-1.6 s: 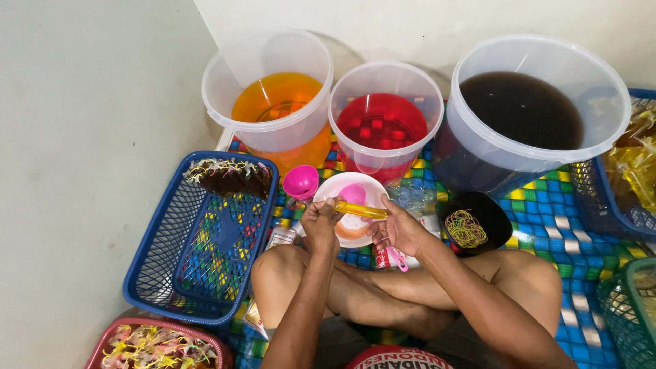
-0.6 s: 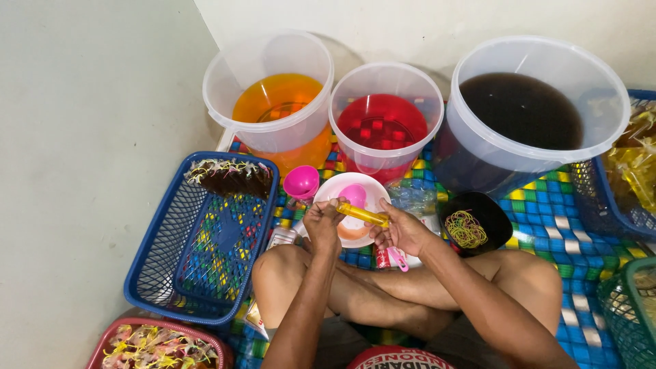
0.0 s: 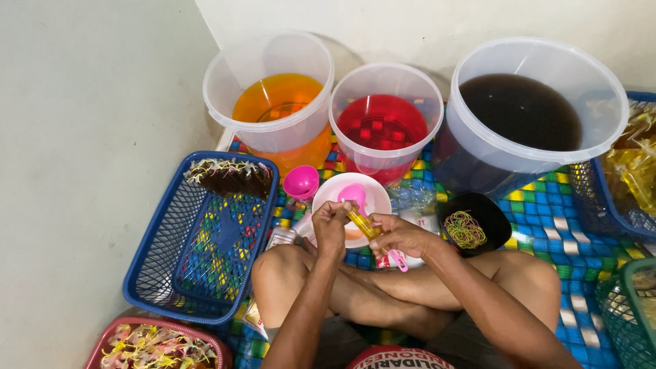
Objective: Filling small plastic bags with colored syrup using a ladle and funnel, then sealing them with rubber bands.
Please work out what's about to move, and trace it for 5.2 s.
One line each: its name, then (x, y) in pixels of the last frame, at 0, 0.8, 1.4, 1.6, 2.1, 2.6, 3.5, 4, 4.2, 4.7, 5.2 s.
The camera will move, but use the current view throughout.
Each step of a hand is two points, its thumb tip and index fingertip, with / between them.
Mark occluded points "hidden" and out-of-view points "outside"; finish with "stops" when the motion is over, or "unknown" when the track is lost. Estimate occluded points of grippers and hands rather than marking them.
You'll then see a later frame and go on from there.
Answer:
small plastic bag of yellow syrup: (363, 223) (357, 231) (362, 225) (366, 229) (416, 212) (444, 211) (444, 213) (443, 218) (444, 220) (463, 225) (454, 220)
yellow rubber band: hidden hidden hidden hidden hidden hidden hidden hidden (460, 210) (462, 198) (442, 200)
left hand: (349, 203)/(347, 208) (338, 232)/(341, 238) (348, 225)/(343, 238) (349, 231)/(352, 238) (401, 212)/(402, 216) (435, 210)/(432, 212) (435, 213)/(432, 215) (434, 217)/(431, 221) (435, 220)/(433, 223) (458, 224)/(456, 225) (448, 218)/(447, 218)
right hand: (370, 244)/(365, 231) (364, 230)/(366, 225) (374, 228)/(370, 224) (375, 230)/(371, 226) (415, 221)/(408, 214) (463, 216)/(461, 214) (462, 213)/(463, 218) (460, 212)/(462, 209) (464, 215)/(467, 208) (467, 201)/(468, 197) (447, 206)/(445, 200)

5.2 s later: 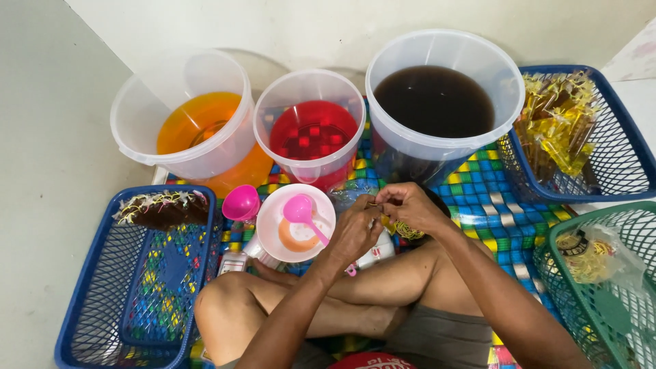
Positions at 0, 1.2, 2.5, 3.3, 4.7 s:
small plastic bag of yellow syrup: (386, 222) (304, 215) (253, 220) (261, 237) hidden
yellow rubber band: (373, 204) (328, 209) (256, 220) (263, 207) hidden
left hand: (380, 222)/(380, 222) (297, 213)/(298, 219) (235, 219)/(241, 221) (234, 223)/(240, 227) (260, 193)/(265, 193)
right hand: (380, 208)/(378, 203) (349, 214)/(347, 214) (271, 221)/(268, 221) (288, 196)/(284, 197) (294, 203)/(289, 201)

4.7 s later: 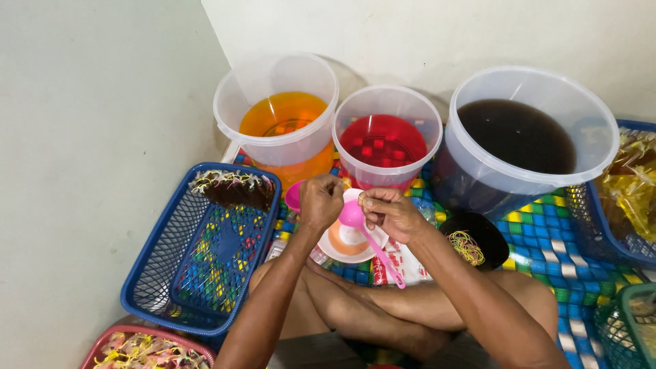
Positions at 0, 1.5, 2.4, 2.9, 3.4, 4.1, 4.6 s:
small plastic bag of yellow syrup: hidden (355, 241) (363, 288) (360, 236) (359, 247) (358, 260) (362, 255)
yellow rubber band: hidden (363, 224) (364, 245) (362, 229) (363, 236) (365, 244) (365, 246)
left hand: (337, 186)/(342, 187) (349, 231)/(354, 236) (361, 246)/(366, 248) (360, 231)/(361, 234) (355, 240)/(358, 245) (363, 250)/(363, 248) (359, 245)/(361, 252)
right hand: (366, 202)/(360, 199) (381, 216)/(378, 221) (372, 237)/(372, 243) (373, 232)/(364, 229) (360, 239)/(357, 236) (371, 244)/(366, 242) (366, 247)/(364, 247)

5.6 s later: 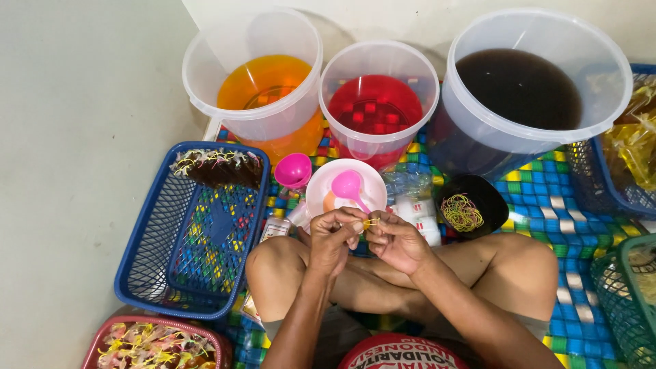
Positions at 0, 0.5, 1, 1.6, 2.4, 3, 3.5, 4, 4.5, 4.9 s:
small plastic bag of yellow syrup: (366, 224) (363, 233) (350, 220) (340, 233) (340, 214) (308, 214) (214, 182) (210, 187) (173, 181) (173, 179)
yellow rubber band: (367, 222) (364, 225) (344, 214) (333, 225) (341, 206) (313, 202) (215, 170) (209, 177) (193, 174) (182, 172)
left hand: (363, 223)/(360, 221) (362, 225)/(359, 223) (339, 204)/(339, 204) (308, 191)/(310, 195) (334, 206)/(332, 206) (312, 205)/(309, 199) (214, 177)/(215, 174) (206, 183)/(209, 181) (162, 177)/(164, 174) (168, 167)/(163, 164)
right hand: (380, 222)/(375, 219) (371, 220)/(368, 220) (360, 228)/(357, 228) (353, 246)/(346, 248) (349, 210)/(343, 209) (315, 201)/(312, 200) (289, 197)/(285, 196) (244, 178)/(240, 179) (217, 189)/(217, 189) (220, 190)/(222, 191)

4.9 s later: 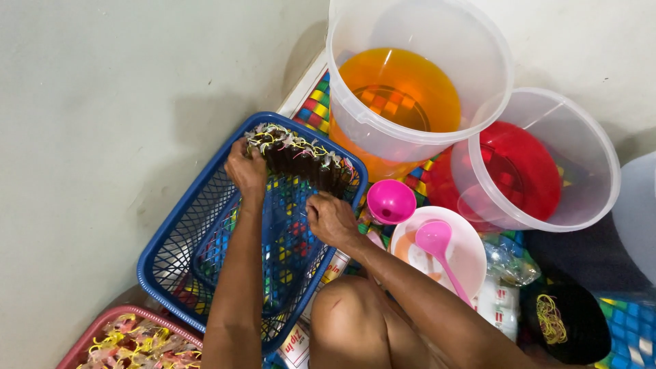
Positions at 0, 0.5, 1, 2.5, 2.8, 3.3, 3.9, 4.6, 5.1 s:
yellow rubber band: (264, 160) (247, 147) (249, 147) hidden hidden hidden hidden hidden hidden
empty clear plastic bag: hidden hidden hidden hidden hidden (546, 344) (537, 352) (542, 357) (524, 341)
left hand: (252, 149)/(248, 143) (260, 160)/(247, 157) (258, 168)/(245, 164) (453, 314)/(453, 312) (457, 312)/(459, 309) (546, 347)/(528, 315) (539, 353)/(532, 324) (550, 362)/(538, 344) (518, 346)/(525, 345)
right hand: (310, 211)/(311, 211) (310, 210)/(312, 210) (310, 210)/(313, 212) (480, 317)/(480, 318) (491, 316)/(484, 319) (567, 348)/(562, 338) (564, 363)/(543, 347) (546, 362)/(539, 357) (532, 345)/(532, 326)

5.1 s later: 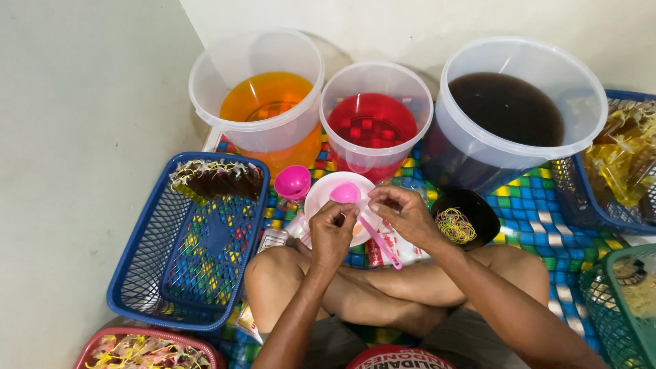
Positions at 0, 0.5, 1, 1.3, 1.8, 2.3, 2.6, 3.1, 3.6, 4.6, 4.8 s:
empty clear plastic bag: (363, 208) (332, 210) (328, 213) (327, 209) (332, 204) (335, 206) (319, 204) (279, 201) (284, 202) (303, 208) (303, 209)
pink plastic funnel: (292, 182) (292, 182) (292, 182) (292, 182) (292, 182) (292, 182) (292, 182) (290, 180) (303, 147) (329, 170) (325, 176)
left hand: (358, 211)/(358, 207) (328, 210)/(327, 204) (330, 214)/(326, 210) (326, 211)/(326, 204) (327, 207)/(331, 205) (335, 210)/(330, 209) (317, 209)/(312, 208) (282, 209)/(277, 208) (287, 208)/(282, 207) (308, 209)/(302, 209) (316, 211)/(304, 203)
right hand: (372, 209)/(369, 198) (337, 207)/(334, 194) (333, 206)/(329, 207) (335, 205)/(332, 207) (338, 204)/(334, 188) (337, 208)/(335, 198) (334, 199)/(335, 174) (305, 192)/(298, 178) (323, 167)/(321, 158) (356, 192)/(351, 187) (351, 196)/(344, 191)

